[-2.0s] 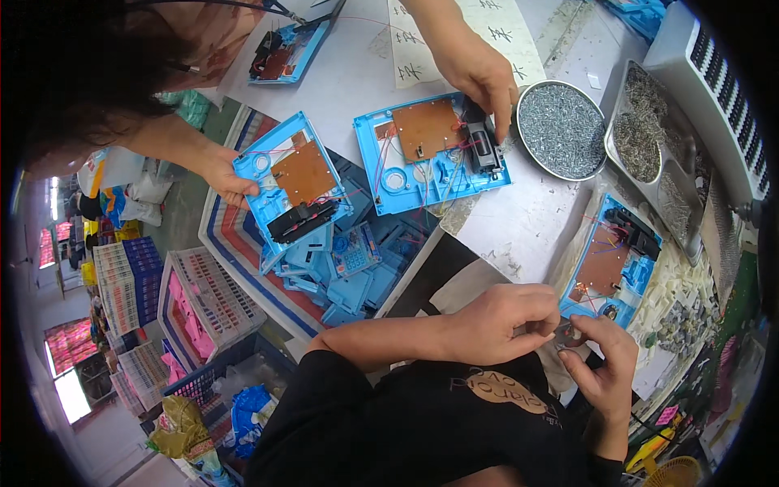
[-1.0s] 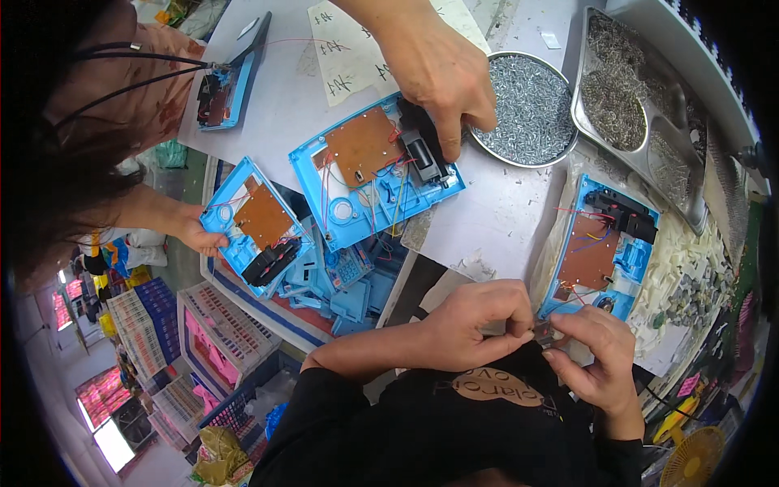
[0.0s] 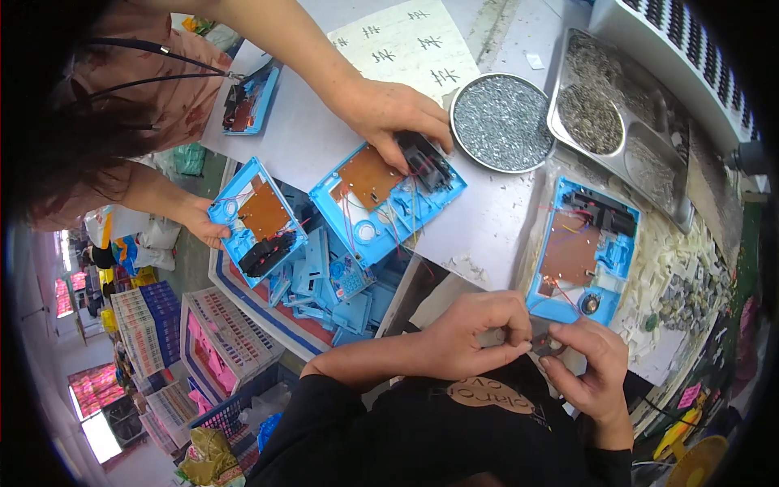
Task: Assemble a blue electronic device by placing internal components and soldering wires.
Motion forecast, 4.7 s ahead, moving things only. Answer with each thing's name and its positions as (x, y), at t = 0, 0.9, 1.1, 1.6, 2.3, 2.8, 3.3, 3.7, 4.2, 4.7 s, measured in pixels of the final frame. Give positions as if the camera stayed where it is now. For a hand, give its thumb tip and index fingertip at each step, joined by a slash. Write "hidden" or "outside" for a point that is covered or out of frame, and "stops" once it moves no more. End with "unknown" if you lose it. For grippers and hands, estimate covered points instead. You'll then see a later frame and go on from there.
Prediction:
small gray motor: (544, 345) (593, 351) (594, 349) (589, 348) (649, 309) (657, 291) (657, 267) (651, 270) (623, 253) (618, 254)
left hand: (522, 348)/(512, 347) (554, 337)/(566, 331) (564, 337)/(571, 332) (559, 338)/(565, 330) (596, 294)/(607, 282) (601, 280)/(606, 278) (607, 278)/(616, 266) (605, 278)/(613, 271) (575, 290)/(589, 285) (572, 295)/(583, 291)
right hand: (544, 357)/(553, 327) (581, 352)/(598, 333) (584, 350)/(599, 336) (580, 353)/(594, 338) (637, 316)/(649, 294) (646, 297)/(659, 277) (651, 278)/(661, 258) (645, 280)/(656, 261) (620, 264)/(626, 247) (617, 265)/(620, 246)

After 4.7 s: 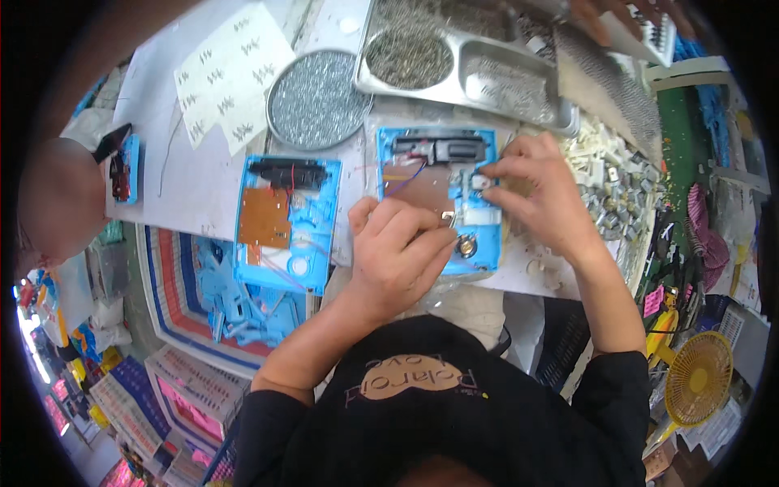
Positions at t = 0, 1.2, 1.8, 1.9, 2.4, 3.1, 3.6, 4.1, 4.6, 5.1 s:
blue casing with circuit board: (287, 222) (287, 222) (287, 222) (287, 222) (296, 221) (310, 265) (312, 267) (314, 250) (238, 187) (231, 165)
left hand: (444, 242)/(449, 234) (425, 229)/(425, 225) (287, 248)/(247, 226) (236, 222)/(206, 211) (255, 257)/(258, 245) (262, 307)/(257, 287) (267, 316)/(258, 297) (274, 300)/(264, 284) (214, 226)/(216, 217) (206, 201)/(206, 204)
right hand: (492, 193)/(490, 172) (530, 261)/(532, 245) (515, 255)/(517, 241) (523, 247)/(524, 233) (400, 307)/(391, 297) (379, 301)/(377, 292) (397, 309)/(395, 301) (397, 313)/(394, 305) (401, 312)/(400, 306) (410, 309)/(407, 302)

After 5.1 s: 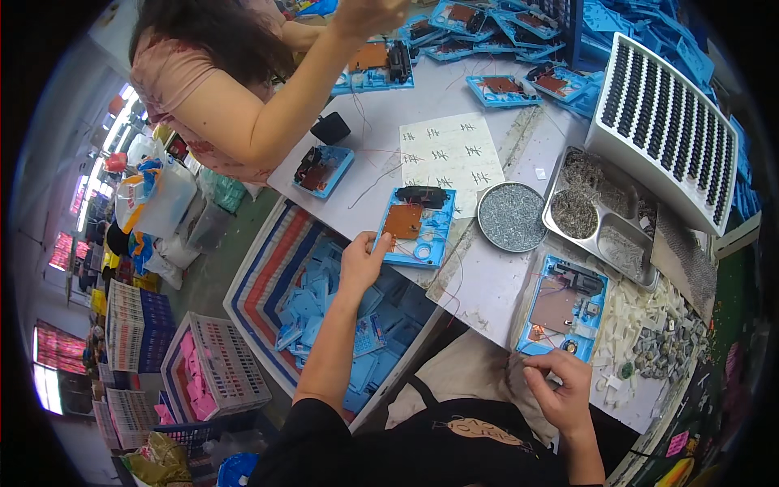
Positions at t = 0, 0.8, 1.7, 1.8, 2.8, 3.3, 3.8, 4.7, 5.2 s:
gray electric screwdriver: hidden (603, 90) (640, 153) (646, 159) (683, 294) (693, 269) (696, 250) (688, 253) (696, 246)
left hand: (387, 238)/(378, 240) (489, 293)/(490, 273) (548, 245)/(536, 203) (551, 253)/(541, 210) (588, 337)/(590, 324) (388, 216)/(367, 200) (394, 207)/(378, 191) (566, 276)/(555, 276) (509, 212)/(501, 201)
right hand: (527, 372)/(528, 366) (617, 106)/(603, 79) (662, 139)/(627, 120) (668, 147)/(636, 125) (696, 296)/(695, 221) (691, 263)/(682, 224) (682, 242)/(674, 210) (686, 242)/(682, 207) (697, 235)/(703, 214)

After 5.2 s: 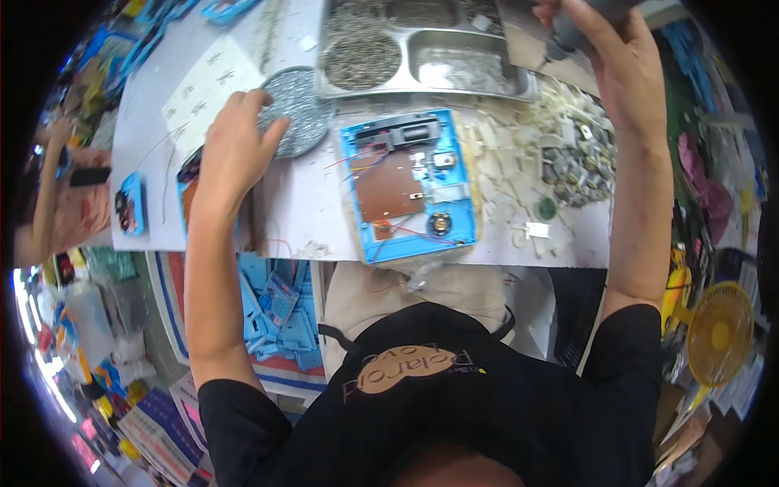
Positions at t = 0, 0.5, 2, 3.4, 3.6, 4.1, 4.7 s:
gray electric screwdriver: (582, 22) hidden outside outside outside hidden hidden
left hand: (279, 113)/(266, 107) (389, 226)/(389, 215) (365, 203)/(355, 181) (415, 177)/(414, 151) (419, 170)/(422, 153) (424, 173)/(425, 160) (435, 174)/(433, 163)
right hand: (575, 4)/outside (530, 141)/(532, 125) (417, 172)/(411, 162) (437, 165)/(436, 158) (437, 167)/(438, 159) (642, 218)/(646, 212) (710, 255)/(708, 241)

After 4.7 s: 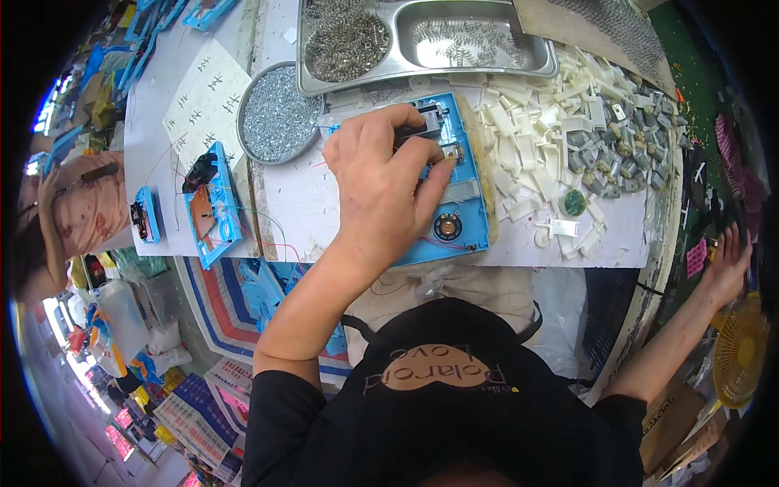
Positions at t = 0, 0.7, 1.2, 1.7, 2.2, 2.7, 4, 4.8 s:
black soldering iron: hidden (545, 232) (539, 230) (553, 233) (556, 221) (475, 143) (546, 218) (541, 226)
right hand: (747, 251)/(744, 234) (527, 247)/(548, 220) (523, 241)/(542, 217) (535, 244)/(556, 220) (535, 235)/(558, 199) (457, 157)/(448, 106) (531, 220)/(535, 193) (525, 233)/(528, 211)

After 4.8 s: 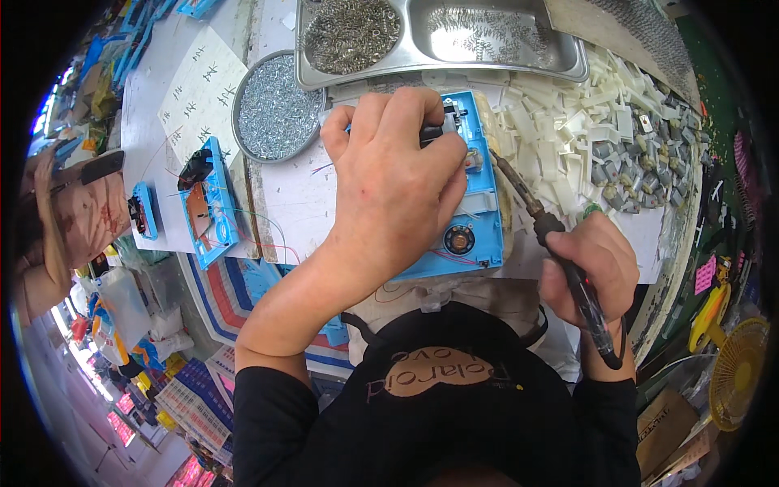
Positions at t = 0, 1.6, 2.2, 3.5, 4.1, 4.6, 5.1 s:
left hand: (449, 167)/(453, 154) (451, 165)/(454, 153) (453, 169)/(452, 155) (146, 81)/(117, 85) (163, 217)/(156, 225) (164, 228)/(148, 229) (159, 210)/(141, 212)
right hand: (543, 252)/(550, 234) (548, 252)/(558, 232) (555, 251)/(576, 222) (722, 253)/(724, 239) (700, 215)/(708, 199) (691, 214)/(698, 197) (684, 218)/(689, 203)

